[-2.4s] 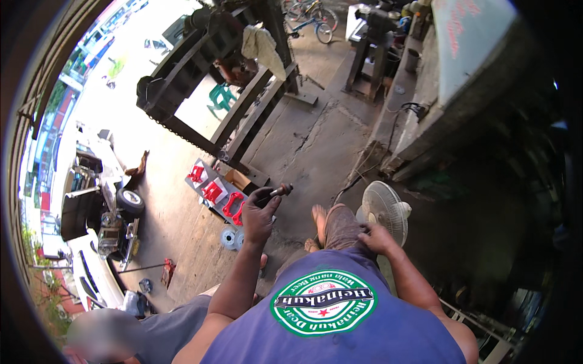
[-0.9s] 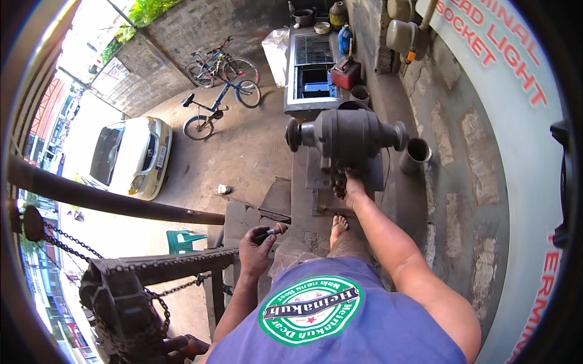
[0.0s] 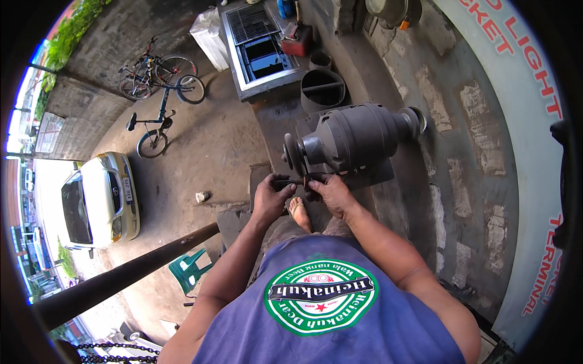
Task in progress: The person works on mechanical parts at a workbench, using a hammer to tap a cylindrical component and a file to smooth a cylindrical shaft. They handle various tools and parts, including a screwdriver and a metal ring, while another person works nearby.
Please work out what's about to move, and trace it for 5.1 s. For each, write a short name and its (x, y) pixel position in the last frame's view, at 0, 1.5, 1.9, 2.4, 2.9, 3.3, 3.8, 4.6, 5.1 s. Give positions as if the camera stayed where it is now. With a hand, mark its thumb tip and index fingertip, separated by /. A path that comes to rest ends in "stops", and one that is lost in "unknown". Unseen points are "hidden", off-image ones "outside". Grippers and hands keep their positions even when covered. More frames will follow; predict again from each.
left hand: (295, 186)/(288, 179) (301, 187)/(295, 180) (298, 182)/(293, 178) (301, 182)/(289, 180) (296, 185)/(283, 178) (302, 189)/(295, 184) (297, 181)/(293, 180) (298, 182)/(296, 184) (300, 185)/(300, 187)

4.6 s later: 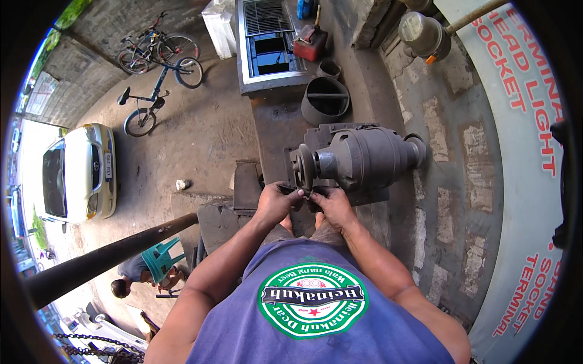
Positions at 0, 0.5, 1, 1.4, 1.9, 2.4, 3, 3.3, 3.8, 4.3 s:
right hand: (310, 196)/(307, 195) (311, 198)/(312, 189) (309, 197)/(309, 191) (311, 200)/(311, 191) (309, 200)/(307, 194) (313, 198)/(310, 192) (314, 200)/(317, 191) (313, 199)/(315, 193) (317, 200)/(322, 191) (311, 203)/(314, 194)

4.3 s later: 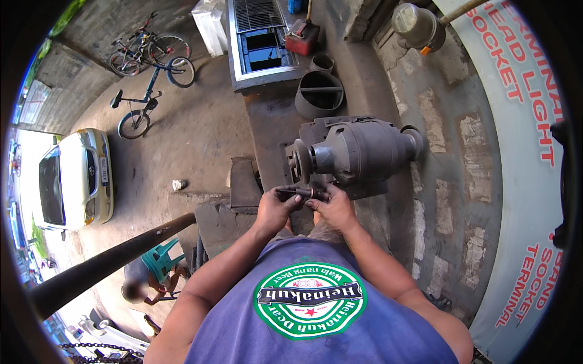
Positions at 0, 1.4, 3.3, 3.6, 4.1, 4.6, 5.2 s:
small metal shaft with collar: (303, 192) (302, 193) (277, 255) (303, 320) (352, 361) (393, 359) outside
left hand: (300, 196)/(301, 192) (303, 199)/(303, 193) (288, 252)/(276, 246) (307, 324)/(301, 323) outside (391, 363)/(392, 361) outside
right hand: (308, 199)/(311, 189) (307, 200)/(310, 189) (347, 163)/(347, 161) (320, 174)/(322, 163) (301, 275)/(297, 266) (310, 342)/(303, 338) outside

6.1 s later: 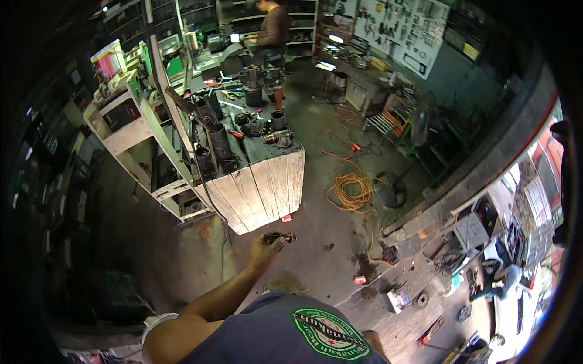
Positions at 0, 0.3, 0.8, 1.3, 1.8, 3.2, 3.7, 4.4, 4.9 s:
small metal shaft with collar: (281, 238) (267, 194) (261, 161) (264, 158) (266, 145) stops
cast metal housing: (253, 88) (253, 88) (253, 88) (253, 88) (253, 88) (256, 76) (255, 74) (251, 81) (252, 80)
left hand: (281, 238)/(281, 238) (268, 193)/(268, 196) (260, 159)/(256, 170) (259, 159)/(253, 173) (244, 124)/(233, 123) (262, 83)/(247, 76) (262, 83)/(246, 76) (257, 87)/(242, 89) (277, 94)/(261, 99)
right hand: (362, 327)/(361, 331) (395, 270)/(395, 274) (379, 222)/(380, 225) (365, 145)/(368, 147) (332, 124)/(334, 125) (308, 105)/(311, 105) (303, 106)/(303, 107) (292, 103)/(294, 104) (282, 107)/(281, 108)

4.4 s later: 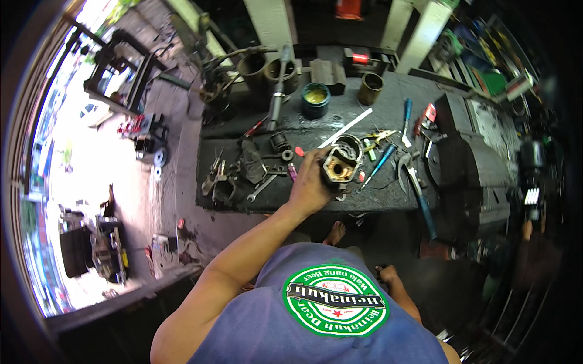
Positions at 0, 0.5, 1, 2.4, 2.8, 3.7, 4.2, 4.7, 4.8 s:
thick cylindrical geared shaft: (219, 177) (219, 177) (219, 177) (203, 176) (211, 192) (241, 213) (232, 201) (235, 215) (231, 215)
dark greasy rag: (251, 162) (251, 162) (251, 162) (255, 153) (263, 172) (255, 218) (308, 206) (239, 168) (238, 168)
left hand: (343, 189)/(328, 151) (293, 218)/(284, 181) (210, 200)/(204, 185) (204, 197)/(199, 176) (215, 215)/(216, 195) (246, 231)/(250, 211) (221, 218)/(242, 207) (217, 220)/(249, 222) (213, 220)/(246, 228)
right hand: (375, 266)/(376, 269) (367, 244)/(373, 243) (333, 258)/(341, 257) (261, 155)/(269, 146) (284, 167)/(269, 158) (272, 228)/(278, 215) (326, 179)/(300, 186) (239, 191)/(234, 172) (231, 202)/(230, 173)

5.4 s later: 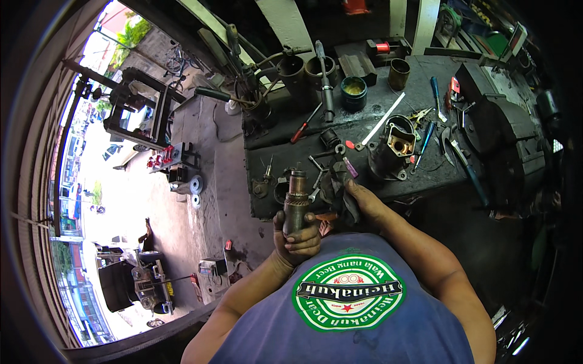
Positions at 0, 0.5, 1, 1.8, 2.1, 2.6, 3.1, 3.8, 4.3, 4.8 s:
thick cylindrical geared shaft: (295, 202) (297, 201) (380, 217) (521, 137) (520, 140) (520, 140) (515, 135) (534, 146) stops
dark greasy rag: (338, 191) (336, 196) (373, 246) (467, 217) (456, 240) (481, 219) (501, 212) (534, 233) (542, 168) (529, 166)
long vise handle: hidden hidden hidden (439, 215) (457, 213) (467, 214) (493, 200) hidden hidden hidden
left hand: (275, 211)/(307, 217) (276, 210)/(307, 217) (357, 220)/(366, 225) (512, 146)/(504, 122) (509, 150)/(506, 123) (509, 150)/(504, 124) (502, 145)/(498, 121) (523, 247)/(541, 229) (541, 176)/(544, 168) (527, 170)/(530, 162)
right hand: (349, 177)/(326, 192) (347, 181)/(329, 185) (373, 232)/(369, 204) (467, 210)/(477, 199) (455, 233)/(449, 217) (482, 219)/(486, 201) (500, 210)/(509, 194) (538, 239)/(535, 222) (546, 234)/(541, 214) (560, 162)/(554, 149)

